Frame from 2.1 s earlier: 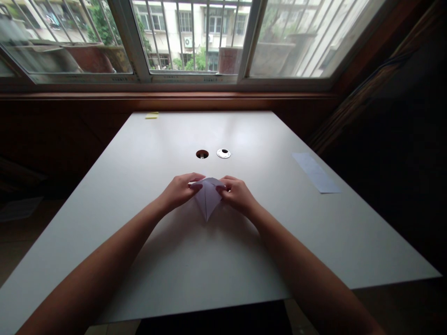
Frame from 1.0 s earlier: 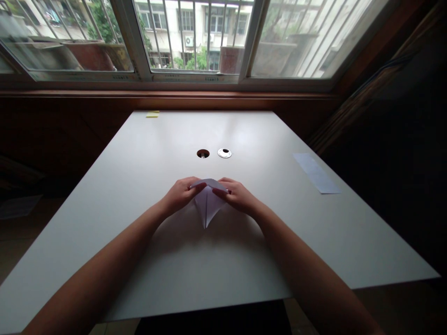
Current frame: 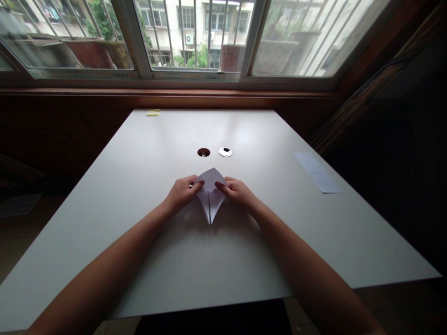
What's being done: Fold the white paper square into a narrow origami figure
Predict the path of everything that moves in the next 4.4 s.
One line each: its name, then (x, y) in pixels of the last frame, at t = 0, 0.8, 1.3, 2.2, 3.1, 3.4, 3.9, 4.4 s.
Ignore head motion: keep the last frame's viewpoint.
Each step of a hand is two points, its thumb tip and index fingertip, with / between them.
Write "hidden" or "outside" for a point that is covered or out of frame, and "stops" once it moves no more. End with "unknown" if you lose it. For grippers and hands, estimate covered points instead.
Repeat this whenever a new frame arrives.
folded white origami paper: (210, 194) (211, 195) (209, 193) (202, 199) (199, 193) (203, 193) (208, 193) (213, 191)
left hand: (205, 181)/(201, 189) (208, 183)/(209, 177) (204, 181)/(203, 174) (204, 189)/(204, 170) (189, 206)/(186, 183) (197, 205)/(197, 197) (200, 204)/(202, 198) (202, 204)/(208, 201)
right hand: (217, 183)/(218, 195) (211, 189)/(213, 187) (218, 186)/(212, 179) (213, 209)/(211, 197) (218, 194)/(215, 191) (217, 195)/(216, 192) (207, 202)/(204, 182) (224, 188)/(217, 179)

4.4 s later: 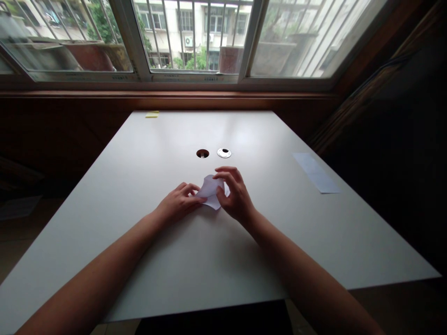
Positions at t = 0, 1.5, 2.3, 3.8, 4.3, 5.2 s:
folded white origami paper: (211, 192) (213, 190) (205, 186) (200, 190) (201, 189) (206, 199)
left hand: (200, 205)/(206, 202) (197, 200)/(198, 201) (194, 198)/(196, 200) (189, 192)/(184, 184) (192, 196)/(193, 191) (193, 197)/(193, 185)
right hand: (222, 188)/(214, 180) (218, 180)/(222, 175) (210, 204)/(209, 194) (215, 194)/(208, 179) (213, 200)/(208, 179) (211, 190)/(209, 190)

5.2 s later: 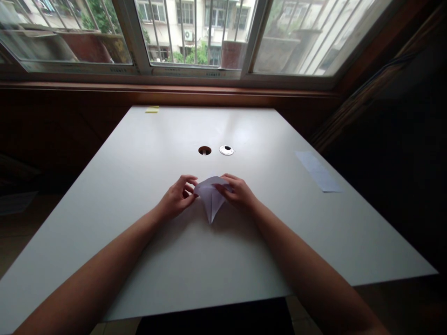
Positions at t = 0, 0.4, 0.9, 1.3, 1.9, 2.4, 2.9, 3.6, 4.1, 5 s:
left hand: (198, 195)/(197, 182) (202, 202)/(202, 198) (200, 200)/(203, 199) (203, 202)/(204, 198) (205, 206)/(203, 203) (205, 203)/(203, 200) (203, 203)/(204, 199) (202, 202)/(205, 197) (200, 200)/(203, 194) (199, 194)/(201, 189)
right hand: (217, 187)/(214, 187) (215, 189)/(213, 193) (215, 185)/(212, 188) (214, 188)/(207, 184) (220, 185)/(212, 175) (231, 186)/(226, 182) (222, 190)/(221, 191) (217, 196)/(219, 194) (216, 194)/(217, 193) (211, 195)/(214, 189)

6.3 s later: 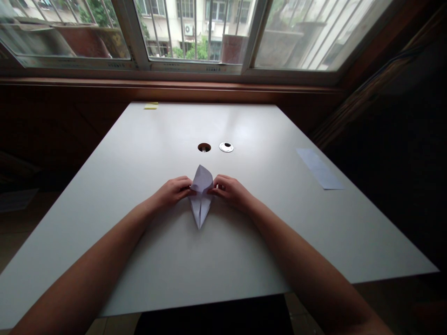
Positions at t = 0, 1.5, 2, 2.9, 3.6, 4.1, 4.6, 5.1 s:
folded white origami paper: (201, 195) (202, 198) (204, 202) (191, 209) (197, 187) (203, 187) (205, 195) (211, 202)
left hand: (196, 192)/(197, 192) (196, 184)/(196, 164) (197, 180)/(199, 169) (192, 178)/(192, 178) (197, 181)/(196, 169) (195, 184)/(199, 175) (200, 192)/(202, 184) (206, 200)/(209, 189)
right hand: (209, 192)/(214, 192) (213, 182)/(208, 174) (210, 184)/(209, 180) (200, 204)/(204, 192) (205, 197)/(208, 187) (214, 189)/(217, 180) (213, 191)/(216, 170) (215, 185)/(204, 171)

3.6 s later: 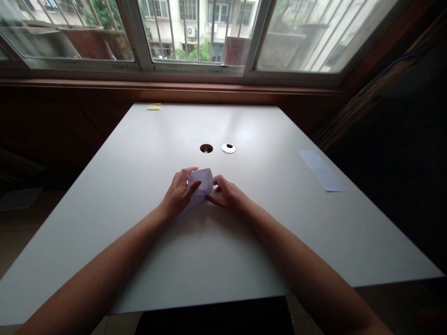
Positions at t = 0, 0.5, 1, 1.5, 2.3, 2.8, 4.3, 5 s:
folded white origami paper: (200, 188) (205, 188) (207, 196) (213, 203) (211, 198) (210, 195) (208, 199) (208, 199)
left hand: (200, 182)/(198, 170) (198, 185)/(201, 176) (202, 193)/(204, 185) (208, 201)/(211, 190) (204, 194)/(207, 178) (201, 190)/(199, 176) (195, 194)/(202, 183) (196, 194)/(202, 186)
right hand: (208, 198)/(211, 188) (216, 190)/(219, 181) (216, 192)/(218, 171) (217, 187)/(207, 172) (230, 180)/(226, 175) (232, 177)/(233, 172) (230, 184)/(223, 183) (228, 193)/(215, 192)

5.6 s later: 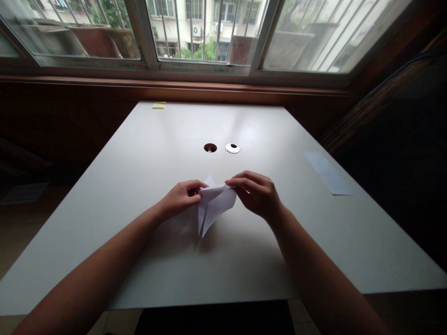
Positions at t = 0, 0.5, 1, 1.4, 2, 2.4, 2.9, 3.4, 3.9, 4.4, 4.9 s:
folded white origami paper: (213, 204) (218, 204) (217, 209) (215, 211) (212, 213) (213, 212) (219, 202) (219, 205) (214, 202) (214, 198) (211, 194)
left hand: (201, 198)/(208, 192) (207, 198)/(213, 192) (213, 194)/(219, 189) (216, 196)/(218, 193) (216, 194)/(219, 192) (216, 194)/(218, 193) (212, 195)/(216, 188) (210, 195)/(214, 191) (205, 195)/(211, 191) (206, 192)/(208, 190) (204, 188)/(205, 188)
right hand: (233, 188)/(226, 186) (234, 187)/(228, 185) (226, 187)/(223, 186) (222, 185)/(220, 183) (218, 188)/(216, 185) (222, 182)/(219, 183) (232, 177)/(229, 178) (218, 186)/(219, 178) (215, 188)/(215, 184) (221, 182)/(218, 184) (227, 187)/(218, 181)

